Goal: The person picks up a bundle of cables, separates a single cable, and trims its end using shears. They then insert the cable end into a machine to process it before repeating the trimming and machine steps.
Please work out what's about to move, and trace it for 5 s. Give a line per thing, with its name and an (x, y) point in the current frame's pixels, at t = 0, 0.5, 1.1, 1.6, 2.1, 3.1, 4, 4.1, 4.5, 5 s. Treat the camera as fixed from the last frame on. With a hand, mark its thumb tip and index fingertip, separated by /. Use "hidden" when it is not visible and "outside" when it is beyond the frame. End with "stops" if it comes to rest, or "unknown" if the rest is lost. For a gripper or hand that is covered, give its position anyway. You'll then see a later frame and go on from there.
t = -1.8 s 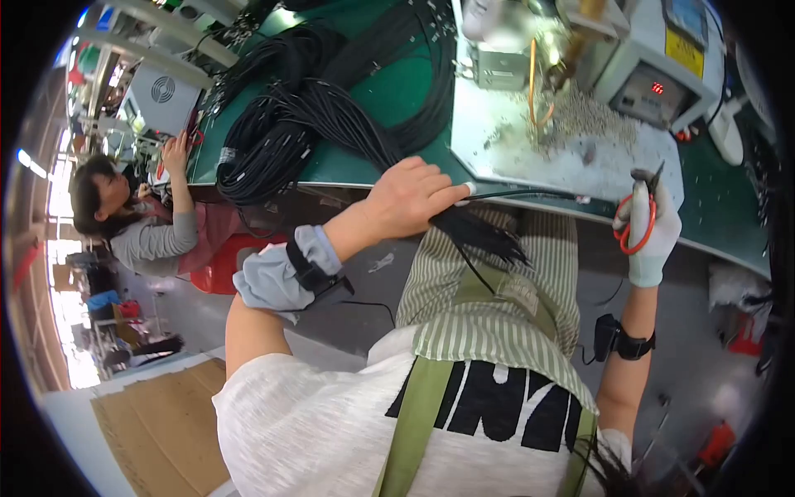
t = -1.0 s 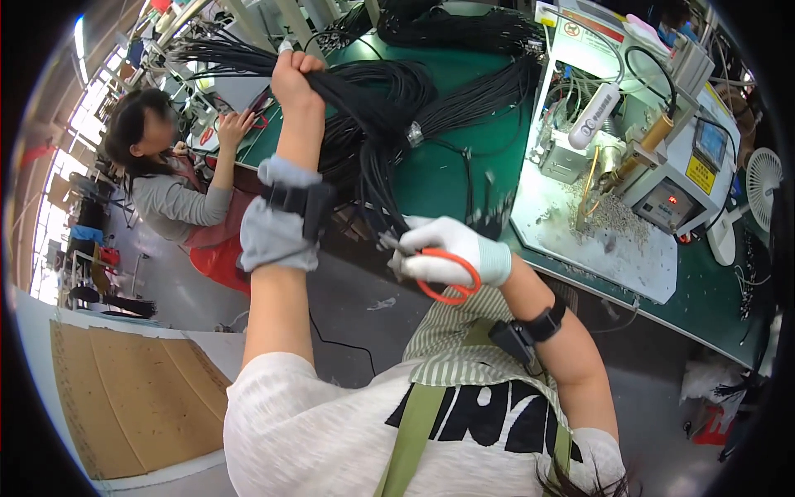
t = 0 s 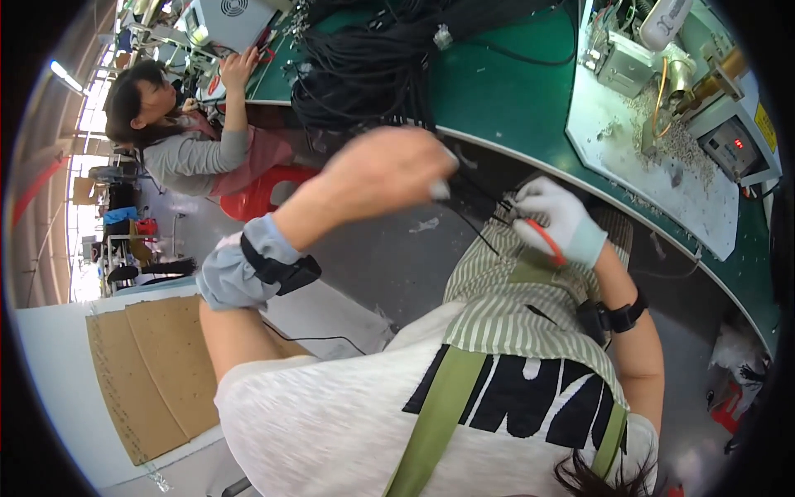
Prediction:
orange-handled shears: (534, 229) (630, 291) (697, 319) (667, 294) (640, 297) (646, 305) (675, 318) (659, 336) (668, 332) (674, 313)
bundle of black cables: (416, 143) (395, 176) (619, 210) (628, 262) (612, 278) (593, 268) (638, 281) (625, 276) (608, 249) (625, 296)
left hand: (427, 180)/(444, 155) (406, 202)/(399, 188) (633, 273)/(619, 257) (615, 296)/(616, 282) (624, 304)/(639, 292) (635, 273)/(616, 278) (673, 271)/(664, 285) (666, 252)/(661, 270) (647, 229)/(642, 243) (623, 302)/(653, 288)
right hand: (521, 231)/(519, 216) (620, 275)/(619, 265) (697, 316)/(704, 288) (663, 266)/(663, 237) (645, 276)/(644, 245) (624, 290)/(637, 279) (669, 292)/(682, 285) (656, 296)/(669, 287) (649, 304)/(657, 292) (676, 296)/(661, 298)

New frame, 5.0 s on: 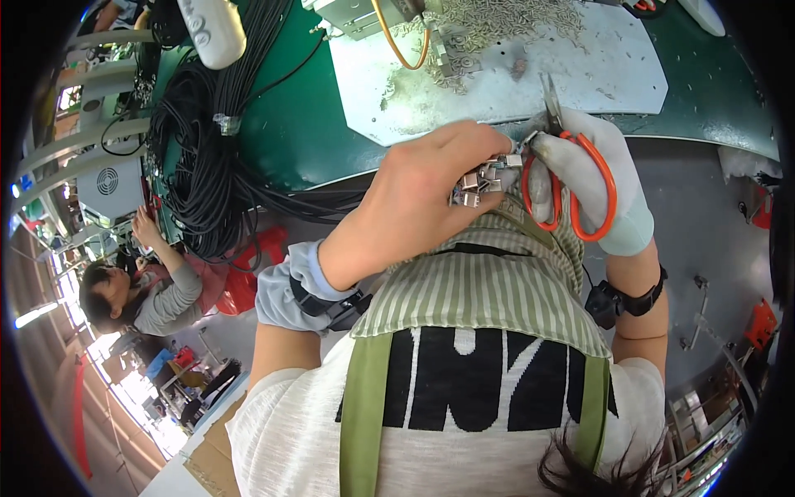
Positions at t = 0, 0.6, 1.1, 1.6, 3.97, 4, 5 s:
orange-handled shears: (563, 162) (557, 165) (528, 162) (533, 177) (541, 64) (540, 64) (545, 132)
bundle of black cables: (475, 186) (429, 152) (407, 124) (438, 148) (421, 82) (420, 83) (435, 109)
left hand: (486, 190)/(504, 155) (468, 167)/(481, 151) (453, 125)/(441, 111) (474, 139)/(471, 107) (472, 78)/(464, 55) (472, 78)/(464, 55) (479, 146)/(481, 118)
right hand: (545, 141)/(532, 155) (522, 155)/(512, 150) (523, 138)/(519, 108) (497, 165)/(508, 158) (509, 47)/(515, 66) (511, 44)/(516, 62) (497, 93)/(493, 78)

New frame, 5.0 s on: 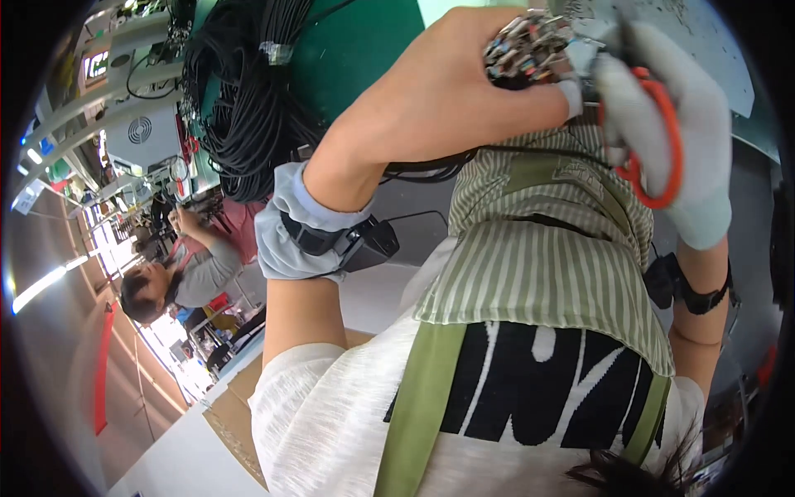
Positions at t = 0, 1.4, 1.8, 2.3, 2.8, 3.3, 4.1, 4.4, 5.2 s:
orange-handled shears: (642, 114) (627, 150) (613, 142) (668, 84) (645, 20) (657, 21) (667, 43) (653, 26) (643, 16)
bundle of black cables: (522, 60) (531, 107) (500, 76) (462, 23) outside outside outside (499, 9) outside
left hand: (574, 115)/(576, 82) (566, 100)/(570, 70) (550, 80)/(543, 53) (505, 1)/outside outside (569, 9)/outside outside/(560, 2) outside outside
right hand: (594, 56)/(584, 39) (594, 127)/(604, 125) (595, 99)/(607, 88) (638, 54)/(639, 85) outside/(623, 21) outside/(633, 20) (635, 7)/(645, 40) outside/(633, 30) outside/(626, 25)

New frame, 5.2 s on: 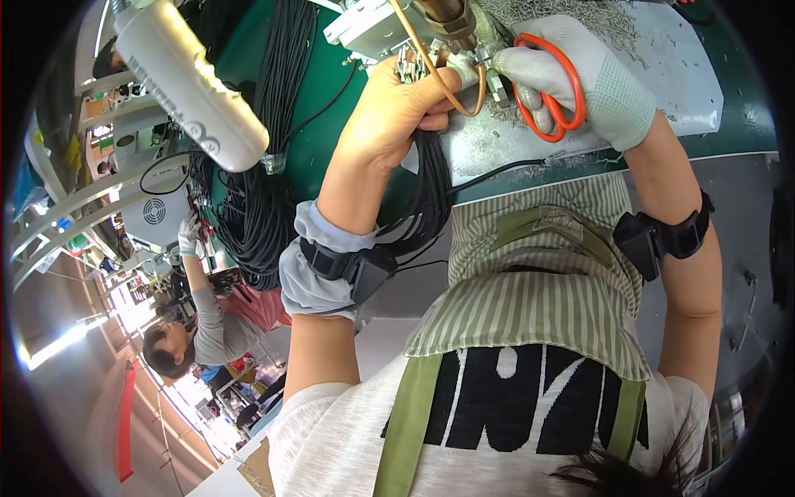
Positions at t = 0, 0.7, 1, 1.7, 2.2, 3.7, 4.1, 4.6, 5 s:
orange-handled shears: (542, 75) (540, 71) (543, 73) (540, 71) (563, 181) (549, 212) (553, 206) (567, 206) (566, 84)
bundle of black cables: (420, 93) (420, 90) (422, 90) (422, 92) (486, 196) (464, 197) (469, 184) (450, 154) (417, 96)
left hand: (461, 75)/(455, 78) (469, 80)/(455, 66) (471, 82)/(458, 68) (464, 82)/(458, 76) (494, 195)/(495, 164) (494, 170)/(487, 152) (497, 171)/(483, 159) (492, 157)/(486, 144) (446, 72)/(447, 68)
right hand: (500, 62)/(529, 90) (491, 57)/(519, 87) (494, 63)/(521, 92) (500, 58)/(520, 84) (524, 157)/(545, 176) (526, 205)/(543, 191) (544, 170)/(561, 165) (536, 190)/(544, 189) (520, 59)/(541, 89)

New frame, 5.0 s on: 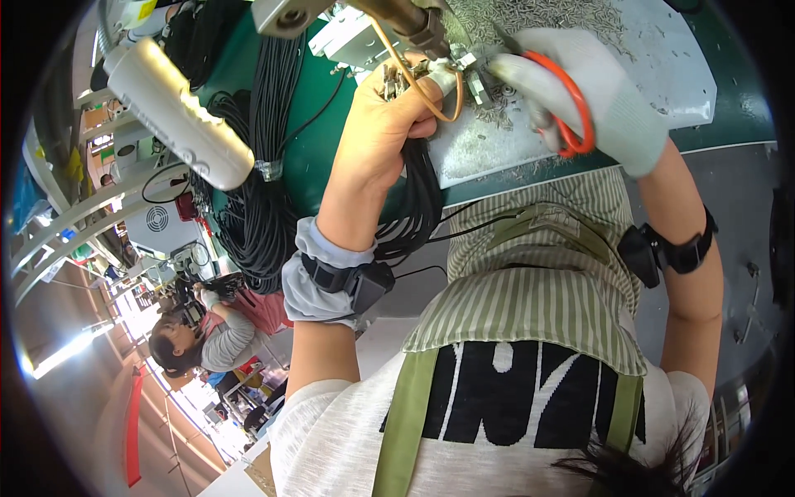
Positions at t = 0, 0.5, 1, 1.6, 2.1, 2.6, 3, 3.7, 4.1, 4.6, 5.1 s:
orange-handled shears: (549, 87) (536, 86) (531, 85) (531, 81) (617, 135) (569, 179) (534, 209) (526, 209) (579, 130) (536, 78) (538, 77)
bundle of black cables: (402, 106) (408, 110) (410, 106) (413, 104) (404, 167) (446, 205) (438, 181) (441, 177) (399, 122) (410, 97) (411, 96)
left hand: (430, 80)/(431, 77) (453, 97)/(447, 78) (464, 105)/(455, 76) (461, 103)/(453, 78) (447, 159)/(443, 148) (483, 188)/(483, 166) (480, 176)/(466, 149) (478, 173)/(462, 156) (436, 105)/(428, 112) (454, 86)/(446, 91) (463, 84)/(452, 84)
right hand: (500, 64)/(525, 93) (486, 72)/(517, 101) (481, 75)/(513, 106) (484, 73)/(513, 101) (599, 109)/(605, 110) (535, 176)/(548, 191) (530, 186)/(534, 173) (516, 177)/(529, 172) (551, 110)/(562, 106) (477, 64)/(506, 87) (488, 65)/(510, 86)

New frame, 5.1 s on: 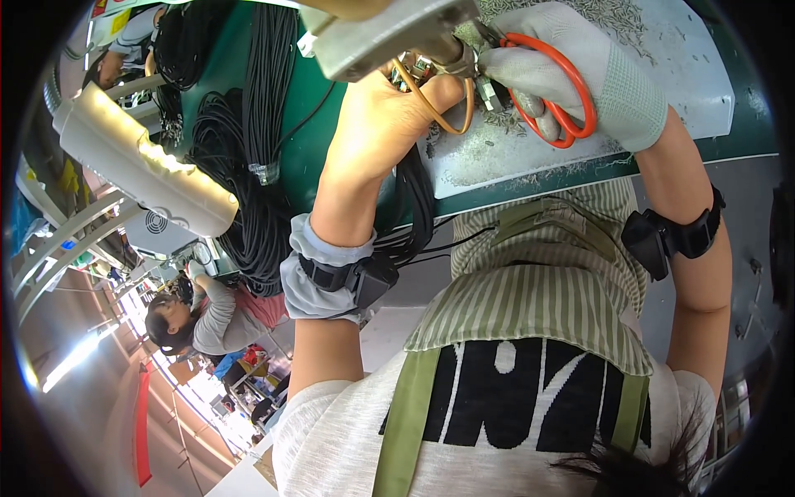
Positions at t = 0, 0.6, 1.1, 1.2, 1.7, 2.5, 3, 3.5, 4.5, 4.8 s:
orange-handled shears: (540, 77) (623, 131) (573, 203) (568, 207) (545, 223) (562, 203) (534, 77) (537, 82) (558, 210) (566, 193)
bundle of black cables: (405, 97) (397, 159) (451, 212) (453, 204) (449, 195) (432, 157) (401, 96) (407, 101) (454, 199) (448, 208)
left hand: (460, 83)/(448, 82) (429, 149)/(417, 145) (490, 215)/(489, 192) (491, 208)/(487, 188) (491, 177)/(474, 161) (483, 153)/(468, 140) (450, 81)/(433, 77) (465, 99)/(454, 72) (477, 183)/(468, 151) (482, 211)/(480, 182)
right hand: (486, 65)/(510, 86) (572, 121)/(588, 107) (538, 182)/(554, 205) (531, 194)/(540, 196) (530, 207)/(537, 195) (530, 177)/(539, 176) (485, 66)/(508, 86) (481, 69)/(505, 90) (551, 139)/(566, 129) (529, 183)/(548, 185)

